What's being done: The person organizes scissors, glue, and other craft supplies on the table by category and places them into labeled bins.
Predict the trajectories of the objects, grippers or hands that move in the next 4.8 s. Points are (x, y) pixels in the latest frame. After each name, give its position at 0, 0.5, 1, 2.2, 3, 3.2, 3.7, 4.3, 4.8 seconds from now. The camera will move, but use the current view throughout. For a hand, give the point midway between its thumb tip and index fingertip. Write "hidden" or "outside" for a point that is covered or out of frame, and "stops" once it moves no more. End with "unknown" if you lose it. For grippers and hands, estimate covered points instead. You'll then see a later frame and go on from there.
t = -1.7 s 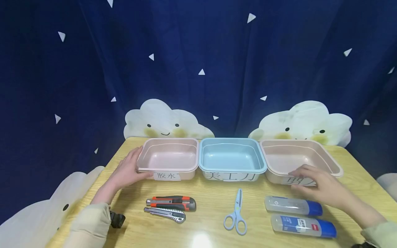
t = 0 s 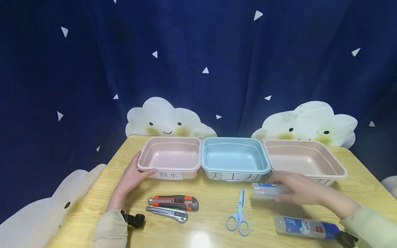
small clear glue bottle with blue cap: (278, 192) (250, 178) (224, 165) (181, 151) (176, 151) (177, 153) stops
right hand: (272, 193) (246, 179) (221, 167) (177, 149) (173, 151) (174, 152) (177, 155) (178, 151) (186, 152)

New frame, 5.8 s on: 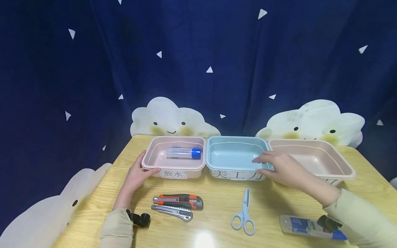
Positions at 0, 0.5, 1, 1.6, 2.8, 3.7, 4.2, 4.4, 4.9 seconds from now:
large blue-labeled glue bottle: (313, 228) (313, 228) (313, 228) (315, 227) (297, 207) (249, 180) (224, 165) (214, 160) (196, 153)
right hand: (256, 167) (280, 187) (300, 206) (316, 229) (305, 211) (259, 179) (233, 166) (223, 161) (205, 154)

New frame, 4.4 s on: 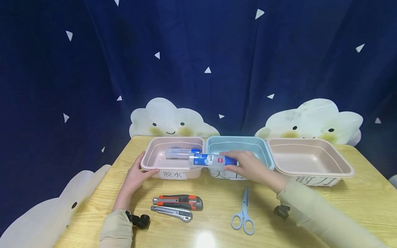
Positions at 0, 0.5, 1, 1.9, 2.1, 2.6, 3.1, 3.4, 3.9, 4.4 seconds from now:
large blue-labeled glue bottle: (213, 161) (195, 154) (181, 154) (175, 159) (176, 159) (176, 160) (178, 163) stops
right hand: (222, 161) (205, 154) (190, 153) (182, 158) (182, 158) (183, 159) (186, 160) (185, 158) (187, 159) (188, 177)

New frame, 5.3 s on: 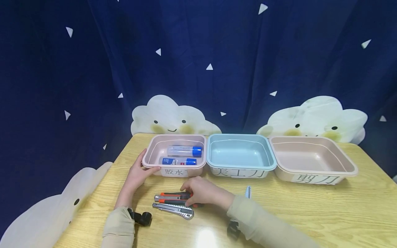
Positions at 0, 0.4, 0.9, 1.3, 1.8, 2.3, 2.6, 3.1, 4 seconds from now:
orange and black utility knife: (179, 198) (180, 198) (185, 192) (191, 185) (208, 167) (225, 155) (230, 152) (234, 151) (237, 154)
right hand: (185, 198) (186, 199) (193, 193) (202, 185) (218, 168) (235, 156) (239, 154) (242, 152) (243, 155)

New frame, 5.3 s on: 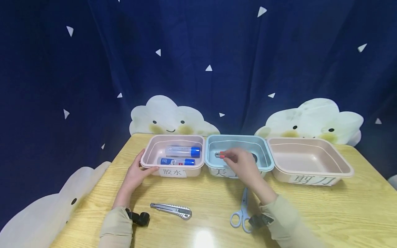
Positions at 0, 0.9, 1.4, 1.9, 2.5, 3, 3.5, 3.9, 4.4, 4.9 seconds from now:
silver utility knife: (171, 209) (171, 209) (171, 209) (172, 209) (174, 212) (176, 212) (180, 206) (187, 197) (207, 177) (230, 158)
right hand: (225, 157) (191, 191) (182, 211) (185, 214) (192, 214) (191, 215) (197, 205) (202, 195) (221, 175) (243, 157)

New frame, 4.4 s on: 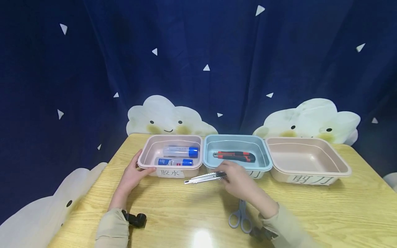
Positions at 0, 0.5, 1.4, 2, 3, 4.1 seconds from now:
silver utility knife: (205, 178) (228, 158) (233, 156) (234, 162) stops
right hand: (220, 175) (242, 157) (246, 157) (245, 161) (245, 161) (249, 176)

